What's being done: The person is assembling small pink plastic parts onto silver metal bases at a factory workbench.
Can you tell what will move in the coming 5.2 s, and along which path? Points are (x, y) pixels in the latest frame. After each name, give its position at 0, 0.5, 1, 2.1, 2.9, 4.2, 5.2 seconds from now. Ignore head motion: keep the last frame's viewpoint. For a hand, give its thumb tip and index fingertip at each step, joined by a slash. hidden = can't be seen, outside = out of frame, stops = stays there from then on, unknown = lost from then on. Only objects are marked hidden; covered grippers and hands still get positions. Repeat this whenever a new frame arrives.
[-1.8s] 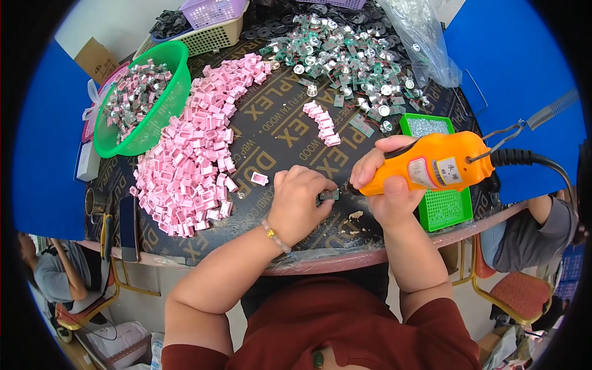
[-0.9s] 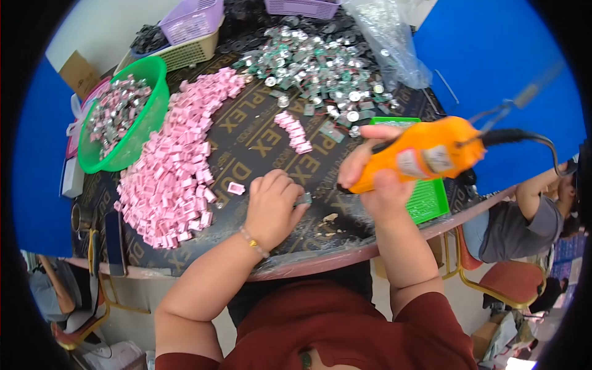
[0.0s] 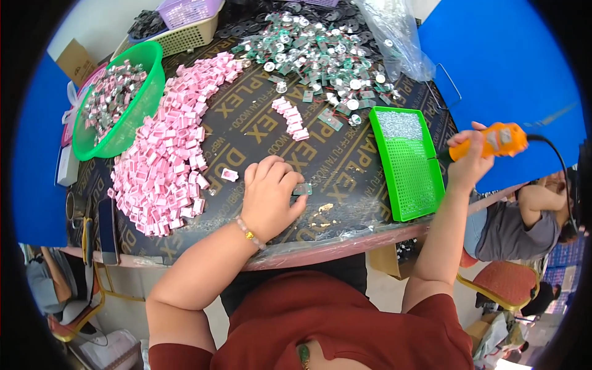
orange electric screwdriver: (487, 143) (390, 160) (371, 160) (378, 144) (375, 145) (471, 193) (495, 187)
right hand: (477, 131)/(474, 124) (355, 182)/(347, 135) (328, 180)/(327, 146) (373, 155)/(349, 125) (365, 157)/(348, 126) (480, 207)/(466, 156) (495, 189)/(488, 158)

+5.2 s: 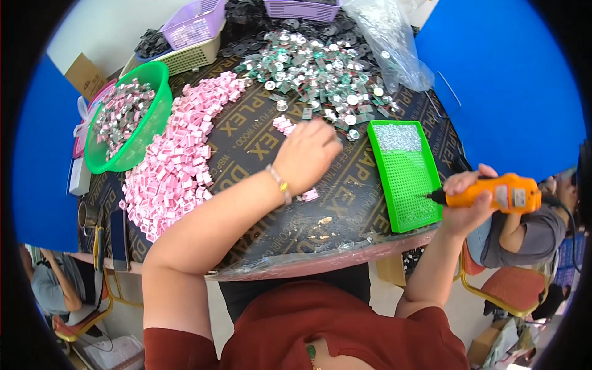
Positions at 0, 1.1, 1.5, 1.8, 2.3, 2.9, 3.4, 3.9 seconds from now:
orange electric screwdriver: (490, 194) (473, 138) (483, 177) (414, 169) (392, 163) (391, 166) (374, 149) (456, 155)
small green circuit board with silver reflector: hidden (294, 167) (309, 193) (310, 195) (316, 195) (315, 199) (317, 198) (312, 204)
left hand: (330, 155)/(336, 150) (294, 166)/(294, 166) (308, 198)/(307, 185) (307, 203)/(306, 191) (312, 202)/(311, 193) (311, 207)/(311, 195) (311, 206)/(309, 195) (308, 211)/(310, 198)
right hand: (489, 197)/(482, 165) (458, 130)/(457, 125) (482, 187)/(465, 141) (381, 190)/(376, 140) (364, 170)/(360, 137) (359, 176)/(361, 140) (328, 164)/(333, 145) (429, 153)/(425, 123)

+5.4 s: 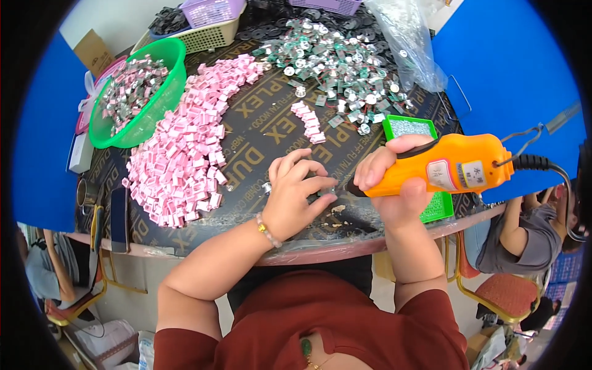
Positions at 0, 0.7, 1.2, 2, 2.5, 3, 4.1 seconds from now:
orange electric screwdriver: (435, 167) (405, 162) (395, 164) (468, 180) (467, 186) (473, 184) (478, 132)
small green circuit board with silver reflector: (326, 190) (328, 190) (327, 192) (110, 53) hidden hidden hidden
small green circuit board with silver reflector: (267, 188) (267, 188) (267, 188) (267, 188) (267, 188) (311, 155) (325, 185)
left hand: (329, 198)/(331, 185) (324, 199)/(326, 185) (322, 197)/(325, 184) (141, 65)/(127, 48) (297, 191)/(310, 163) (319, 149)/(314, 147) (306, 193)/(314, 181)
right hand: (422, 186)/(393, 139) (379, 178)/(368, 142) (363, 177)/(354, 153) (473, 190)/(453, 144) (464, 195)/(451, 157) (469, 193)/(457, 155) (465, 122)/(465, 120)

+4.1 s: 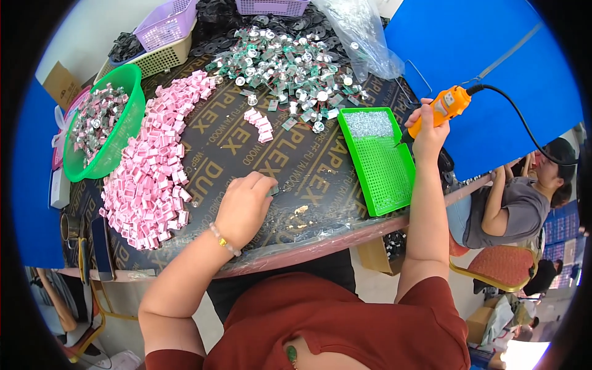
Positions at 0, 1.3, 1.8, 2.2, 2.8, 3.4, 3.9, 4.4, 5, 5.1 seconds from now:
orange electric screwdriver: (438, 111) (387, 147) (355, 143) (350, 145) (353, 148) (344, 147) (344, 136) (442, 108) (444, 116) (447, 117)
small green circuit board with silver reflector: (272, 190) (262, 194) (259, 191) (256, 193) (258, 193) (261, 193) (267, 190) (275, 190) stops
left hand: (269, 199)/(274, 186) (278, 200)/(279, 185) (282, 197)/(280, 184) (280, 195)/(278, 187) (282, 198)/(282, 186) (282, 199)/(284, 186) (285, 199)/(285, 186) (283, 201)/(282, 184) (277, 202)/(277, 187) (277, 202)/(277, 187)
right hand: (424, 104)/(424, 102) (350, 165)/(346, 122) (325, 157)/(321, 122) (324, 159)/(319, 122) (331, 162)/(323, 125) (313, 163)/(312, 132) (309, 153)/(306, 129) (424, 100)/(426, 100) (428, 107)/(429, 105) (432, 107)/(432, 105)

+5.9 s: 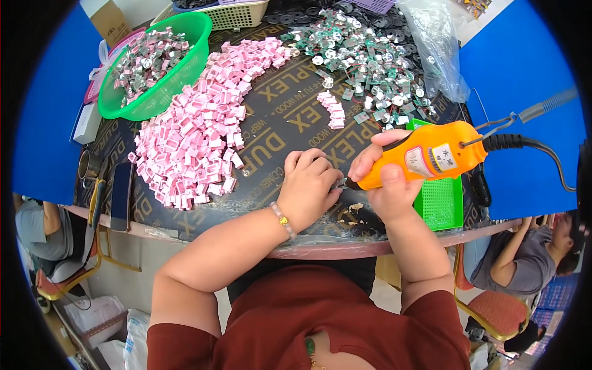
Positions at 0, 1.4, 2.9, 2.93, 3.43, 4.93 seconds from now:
orange electric screwdriver: (420, 155) (484, 208) (501, 151) (501, 151) (499, 152) (456, 140)
small green circuit board with silver reflector: hidden hidden (341, 139) (340, 139) (325, 124) (340, 167)
left hand: (336, 192)/(336, 178) (247, 99)/(240, 89) (336, 148)/(338, 124) (335, 147)/(337, 124) (326, 132)/(323, 121) (334, 171)/(343, 161)
right hand: (378, 167)/(379, 135) (486, 220)/(479, 174) (490, 141)/(489, 137) (490, 142)/(489, 138) (488, 143)/(486, 139) (437, 137)/(423, 113)

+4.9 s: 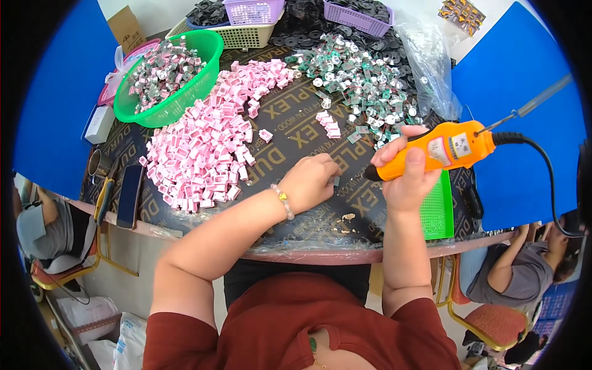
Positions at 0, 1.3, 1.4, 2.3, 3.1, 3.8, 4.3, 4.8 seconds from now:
orange electric screwdriver: (435, 151) (431, 170) (432, 170) (423, 166) (416, 159) (410, 150) (485, 155) (484, 167)
left hand: (329, 184)/(338, 176) (333, 195)/(339, 180) (335, 190)/(339, 177) (336, 189)/(334, 180) (336, 193)/(339, 183) (338, 192)/(341, 181) (337, 197)/(343, 177) (332, 194)/(338, 179)
right hand: (415, 148)/(406, 129) (414, 174)/(409, 143) (415, 174)/(410, 143) (405, 168)/(399, 141) (391, 159)/(393, 138) (373, 149)/(378, 135) (473, 145)/(472, 148) (473, 157)/(473, 156)

